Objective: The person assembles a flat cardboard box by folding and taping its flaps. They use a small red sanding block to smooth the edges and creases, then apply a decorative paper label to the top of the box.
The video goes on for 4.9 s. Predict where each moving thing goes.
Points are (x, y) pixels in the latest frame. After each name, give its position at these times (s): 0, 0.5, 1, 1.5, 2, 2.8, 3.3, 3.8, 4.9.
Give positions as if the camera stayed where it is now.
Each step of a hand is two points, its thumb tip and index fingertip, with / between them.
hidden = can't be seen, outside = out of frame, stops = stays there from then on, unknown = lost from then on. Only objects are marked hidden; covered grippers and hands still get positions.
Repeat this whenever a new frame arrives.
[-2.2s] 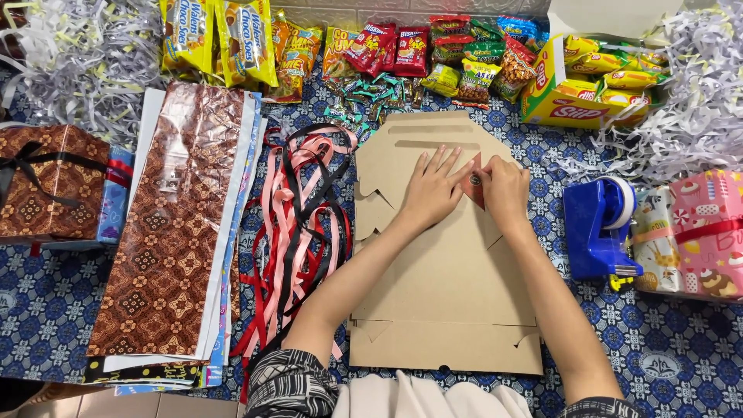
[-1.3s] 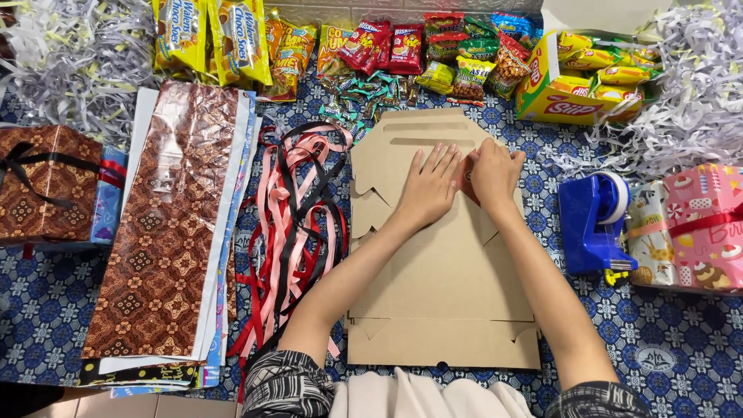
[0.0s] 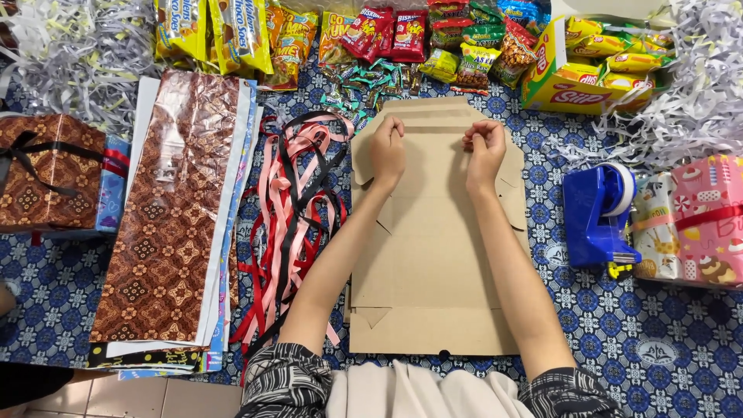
left hand: (393, 131)/(401, 137) (390, 121)/(382, 132) (406, 118)/(404, 163) (398, 177)/(403, 175) (391, 214)/(396, 194) (389, 216)/(395, 192) (387, 216)/(394, 192) stops
right hand: (475, 136)/(476, 127) (473, 136)/(473, 127) (470, 139)/(468, 130) (417, 166)/(423, 159) (416, 164)/(420, 162) (388, 185)/(394, 174) (388, 167)/(400, 165) (385, 143)/(397, 144) (386, 170)/(396, 168)

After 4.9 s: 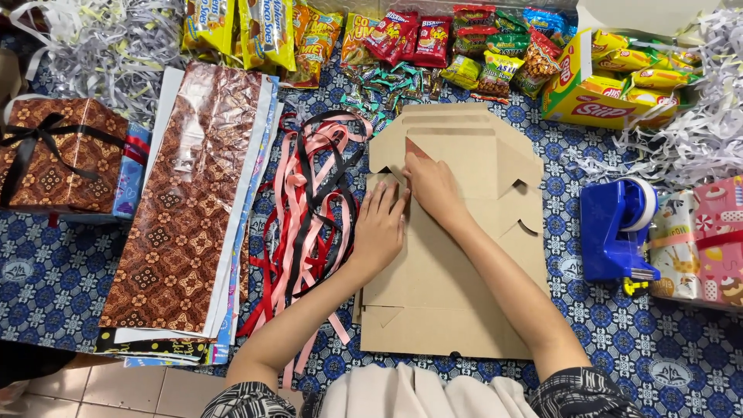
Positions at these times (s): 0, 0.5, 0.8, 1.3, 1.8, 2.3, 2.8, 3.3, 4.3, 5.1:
left hand: (401, 218)/(408, 191) (398, 213)/(406, 191) (394, 212)/(403, 185) (394, 209)/(401, 181) (397, 208)/(397, 180) (399, 214)/(398, 183) (403, 199)/(390, 168) (462, 150)/(466, 120) (477, 152)/(484, 123) (441, 151)/(434, 127)
right hand: (403, 173)/(414, 172) (402, 165)/(412, 164) (398, 141)/(408, 141) (399, 122)/(408, 122) (403, 177)/(415, 176) (438, 173)/(440, 168) (406, 194)/(399, 169) (441, 189)/(430, 176) (501, 160)/(490, 140) (504, 155)/(490, 141)

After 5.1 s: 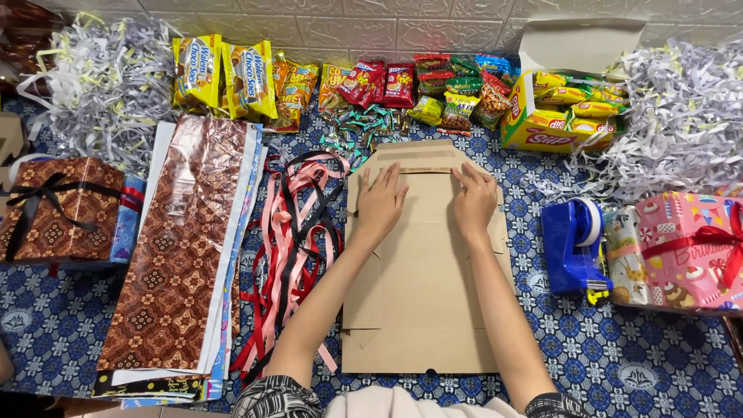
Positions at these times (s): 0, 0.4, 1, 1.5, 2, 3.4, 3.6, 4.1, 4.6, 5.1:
left hand: (407, 186)/(400, 164) (393, 192)/(389, 169) (390, 192)/(386, 169) (403, 179)/(394, 166) (434, 192)/(423, 169) (403, 194)/(382, 167) (401, 195)/(401, 169) (410, 298)/(404, 265) (411, 314)/(406, 280) (415, 291)/(410, 259)
right hand: (467, 184)/(453, 172) (451, 185)/(448, 164) (393, 184)/(391, 167) (442, 186)/(442, 167) (441, 187)/(442, 167) (449, 193)/(433, 152) (419, 178)/(419, 171) (408, 171)/(421, 171) (436, 168)/(435, 164) (459, 197)/(457, 191)

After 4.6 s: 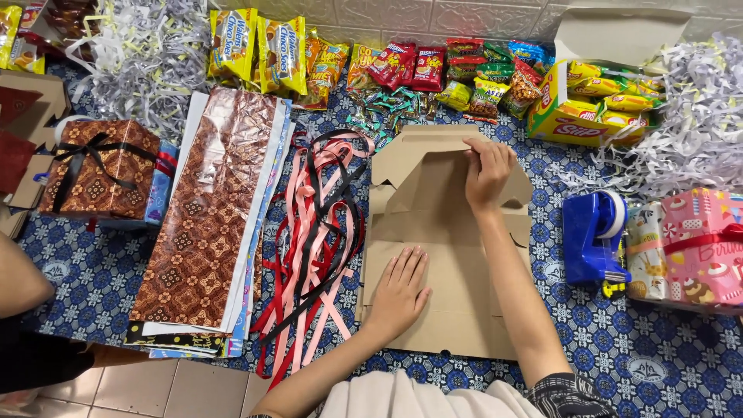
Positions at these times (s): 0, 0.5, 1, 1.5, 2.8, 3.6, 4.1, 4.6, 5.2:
left hand: (429, 289)/(426, 257) (435, 267)/(433, 236) (422, 228)/(424, 218) (404, 260)/(397, 253) (427, 227)/(421, 202) (427, 219)/(427, 190) (495, 228)/(495, 196) (421, 218)/(419, 187) (414, 225)/(413, 197)
right hand: (466, 147)/(464, 143) (493, 170)/(490, 165) (451, 271)/(464, 265) (436, 293)/(433, 262) (385, 210)/(378, 190) (474, 196)/(474, 176) (478, 214)/(481, 187) (477, 208)/(480, 185) (394, 214)/(391, 191)

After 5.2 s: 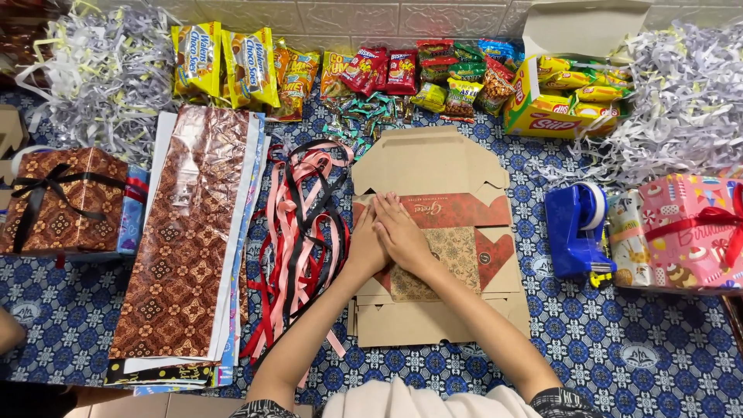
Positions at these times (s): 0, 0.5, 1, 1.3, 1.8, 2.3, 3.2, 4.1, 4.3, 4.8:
left hand: (400, 233)/(397, 205) (402, 230)/(400, 199) (439, 227)/(431, 202) (448, 228)/(449, 201) (400, 227)/(400, 200) (398, 232)/(395, 203) (456, 221)/(456, 193) (375, 242)/(380, 218) (373, 254)/(383, 233) (365, 267)/(361, 242)
right hand: (378, 225)/(374, 200) (422, 217)/(417, 196) (464, 223)/(464, 197) (464, 223)/(464, 197) (457, 221)/(460, 196) (383, 231)/(379, 203) (467, 216)/(469, 191) (438, 326)/(435, 277) (445, 317)/(439, 286) (464, 192)/(467, 183)

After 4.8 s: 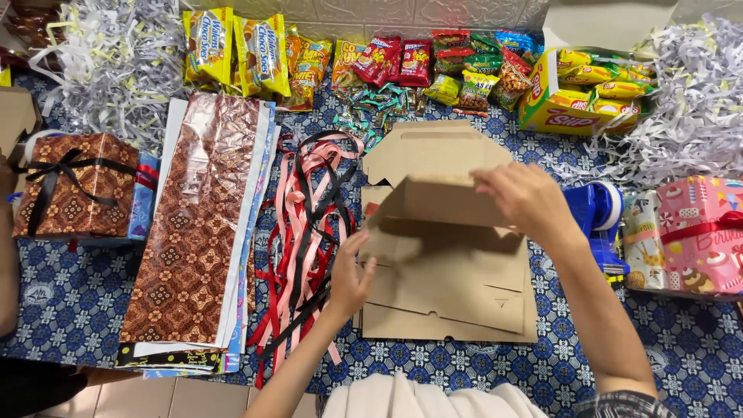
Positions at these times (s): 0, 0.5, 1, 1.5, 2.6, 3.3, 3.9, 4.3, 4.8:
flat brown cardboard box blank with red printed side: (445, 244) (444, 228) (440, 250) stops
left hand: (372, 259)/(369, 234) (402, 291)/(407, 264) (405, 292)/(408, 263) (411, 279)/(414, 261) (429, 210)/(423, 181) (431, 209)/(421, 179) (490, 204)/(485, 178) (449, 202)/(440, 177) (404, 203)/(403, 179)
right hand: (476, 187)/(480, 178) (441, 129)/(448, 116) (458, 196)/(455, 191) (454, 250)/(439, 222) (434, 210)/(424, 188) (468, 193)/(462, 180) (481, 196)/(480, 181) (477, 194)/(479, 176) (425, 194)/(428, 169)

